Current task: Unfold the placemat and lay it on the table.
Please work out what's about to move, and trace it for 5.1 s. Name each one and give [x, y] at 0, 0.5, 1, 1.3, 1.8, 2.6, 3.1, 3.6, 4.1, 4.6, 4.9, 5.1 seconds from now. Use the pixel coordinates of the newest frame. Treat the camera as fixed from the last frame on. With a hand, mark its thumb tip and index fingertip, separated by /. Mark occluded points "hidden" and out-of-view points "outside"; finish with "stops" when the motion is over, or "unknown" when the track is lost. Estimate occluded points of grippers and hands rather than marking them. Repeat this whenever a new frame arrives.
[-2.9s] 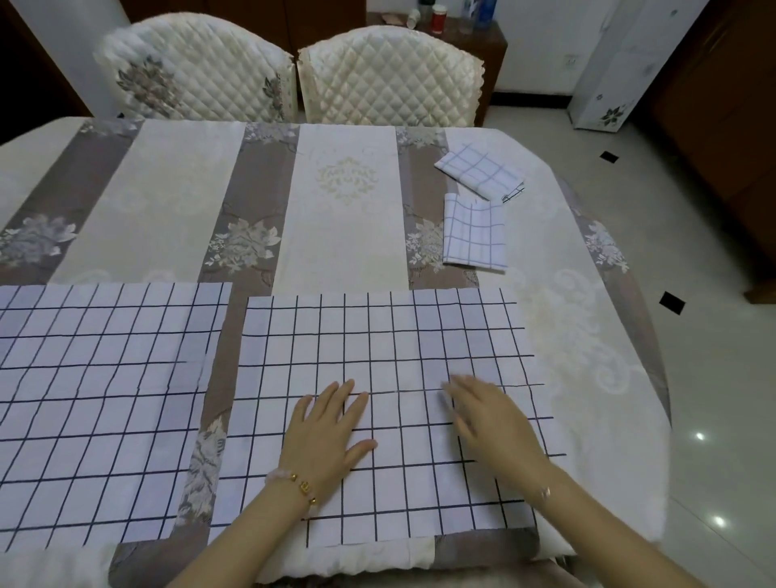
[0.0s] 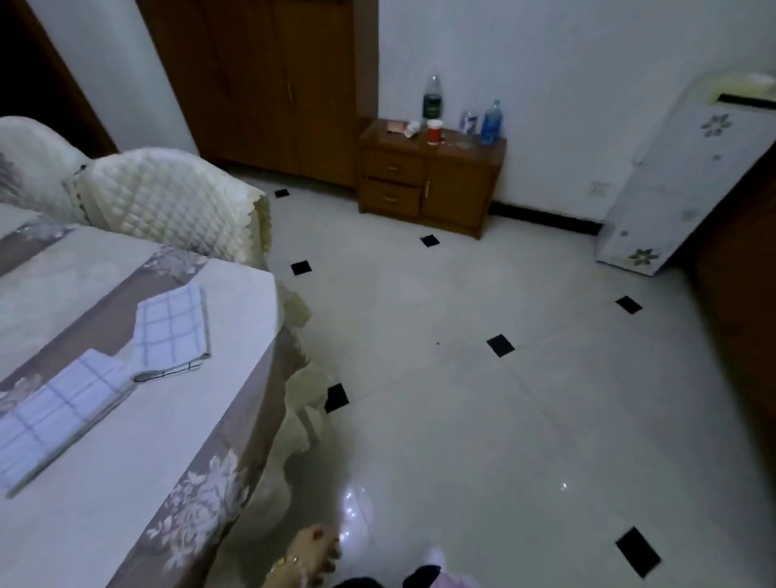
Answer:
white grid-patterned cloth placemat: [170, 331] [170, 331] [170, 331] [173, 329] [171, 308] [185, 252] [178, 263] [169, 280] [183, 275] [156, 244] [129, 246] [124, 245]

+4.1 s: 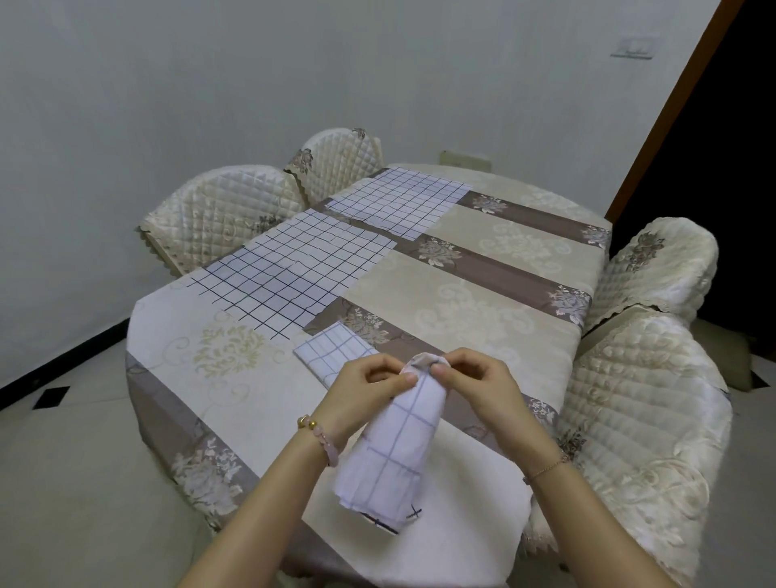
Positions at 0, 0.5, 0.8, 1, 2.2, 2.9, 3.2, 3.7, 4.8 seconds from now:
white grid-patterned cloth placemat: [394, 446] [433, 410] [423, 383] [425, 378] [415, 297] [393, 321] [392, 339] [440, 327] [772, 497]
left hand: [417, 376]/[414, 380] [406, 383]/[408, 389] [419, 370]/[423, 376] [397, 351]/[395, 357] [413, 267]/[427, 259] [416, 212]/[422, 211] [410, 217]/[435, 208] [380, 225]/[388, 226] [683, 235]/[669, 253]
right hand: [430, 370]/[428, 374] [457, 344]/[470, 325] [408, 386]/[413, 360] [448, 368]/[446, 373] [462, 212]/[448, 197] [415, 279]/[407, 215] [410, 285]/[419, 206] [486, 245]/[473, 253] outside

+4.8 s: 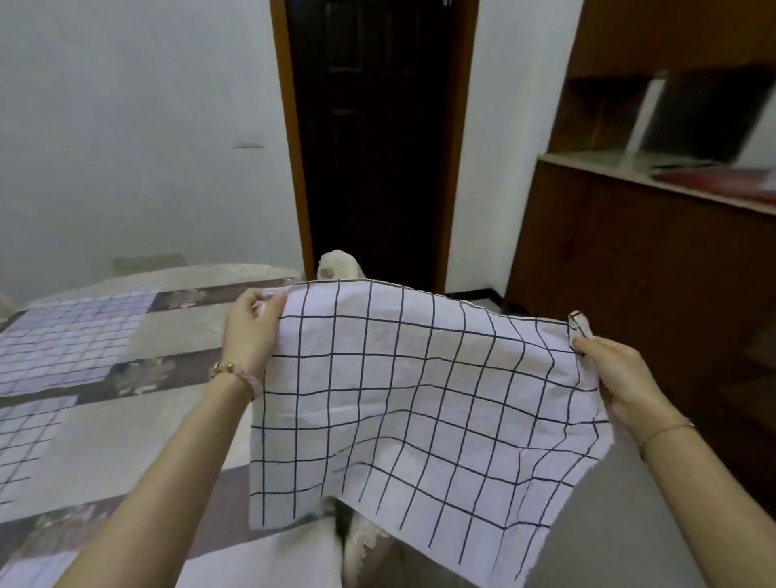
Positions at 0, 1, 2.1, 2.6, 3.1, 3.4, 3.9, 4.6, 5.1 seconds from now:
white grid-patterned cloth placemat: [418, 412] [569, 375] [348, 245] [272, 283] [254, 315] stops
left hand: [283, 288]/[284, 303] [488, 311]/[486, 320] [282, 219]/[287, 226] [193, 288]/[207, 285] [176, 351]/[186, 343] [171, 360]/[180, 362] [265, 319]/[249, 329] [272, 323]/[257, 340] [264, 323]/[251, 332]
right hand: [570, 342]/[557, 345] [651, 348]/[648, 359] [326, 205]/[333, 208] [231, 238]/[237, 239] [212, 281]/[219, 273] [212, 287]/[221, 278] [241, 280]/[232, 284] [238, 290]/[222, 292] [279, 295]/[276, 308]

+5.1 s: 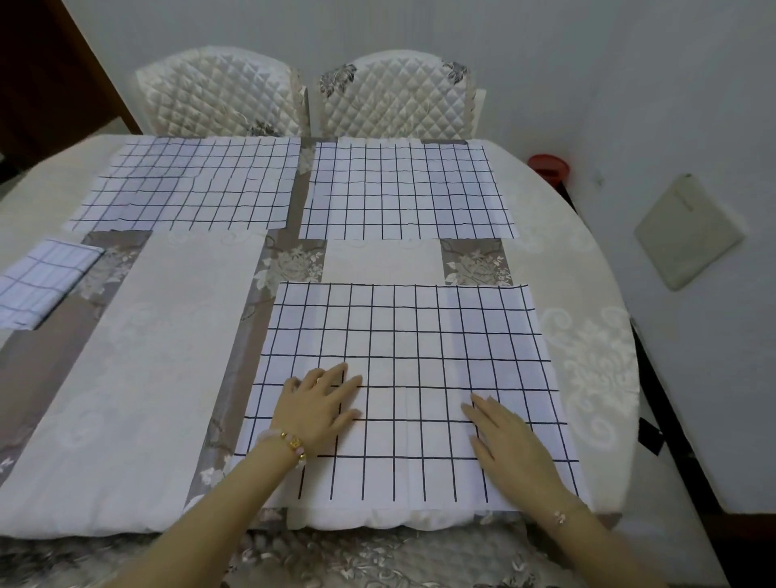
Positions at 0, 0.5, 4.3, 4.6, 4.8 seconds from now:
left hand: [354, 413]/[352, 390] [313, 369]/[311, 339] unknown

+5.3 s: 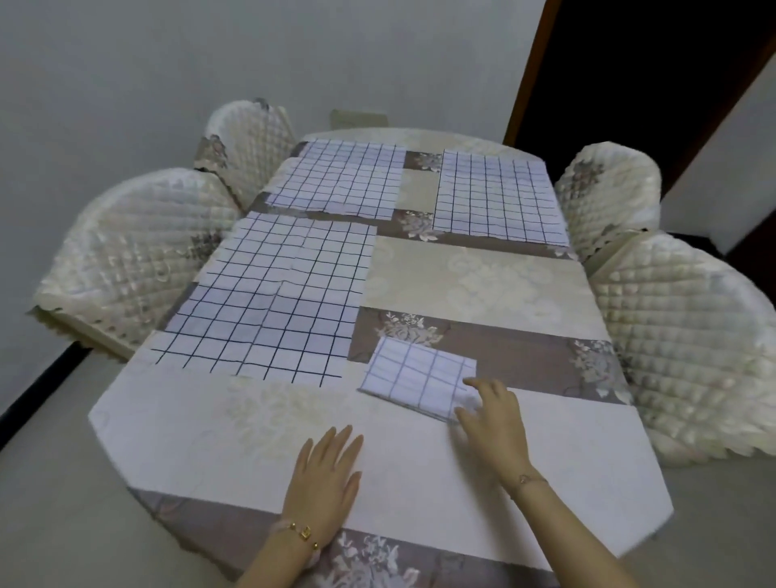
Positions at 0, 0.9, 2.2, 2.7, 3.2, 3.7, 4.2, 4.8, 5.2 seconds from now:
white grid-patterned cloth placemat: [420, 379] [423, 390] [415, 436] [431, 450] [438, 461] [436, 464] [443, 397] [615, 455] outside
left hand: [353, 462]/[354, 454] [426, 431]/[417, 397] [312, 357]/[306, 361] [327, 453]/[325, 444] [366, 513]/[367, 491] [371, 458]/[376, 444] [260, 302]/[270, 298] [495, 279]/[484, 279] [672, 441]/[645, 448]
right hand: [460, 412]/[460, 386] [439, 412]/[437, 413] [501, 356]/[496, 358] [465, 421]/[461, 405] [361, 541]/[364, 485] [432, 448]/[438, 471] [653, 319]/[616, 334] outside outside

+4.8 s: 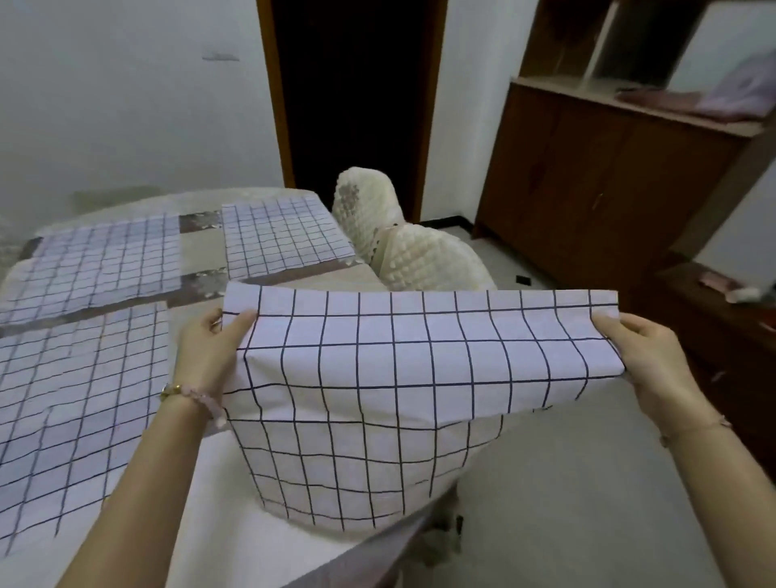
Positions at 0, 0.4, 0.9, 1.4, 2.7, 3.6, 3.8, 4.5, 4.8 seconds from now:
white grid-patterned cloth placemat: [394, 394] [513, 472] [649, 447] [629, 315] [374, 302] [331, 364] [332, 356] stops
left hand: [255, 305]/[252, 309] [433, 364]/[422, 378] [549, 334]/[554, 344] [555, 235]/[554, 242] [333, 324]/[351, 324] [278, 441]/[260, 464] [344, 401]/[326, 421] [400, 349]/[382, 381] [381, 345]/[367, 364]
right hand: [588, 314]/[580, 320] [726, 446]/[714, 447] outside [699, 261]/[693, 261] [312, 223]/[329, 218] [262, 284]/[252, 283] [304, 282]/[290, 286] [341, 287]/[325, 295] [340, 306]/[324, 320]

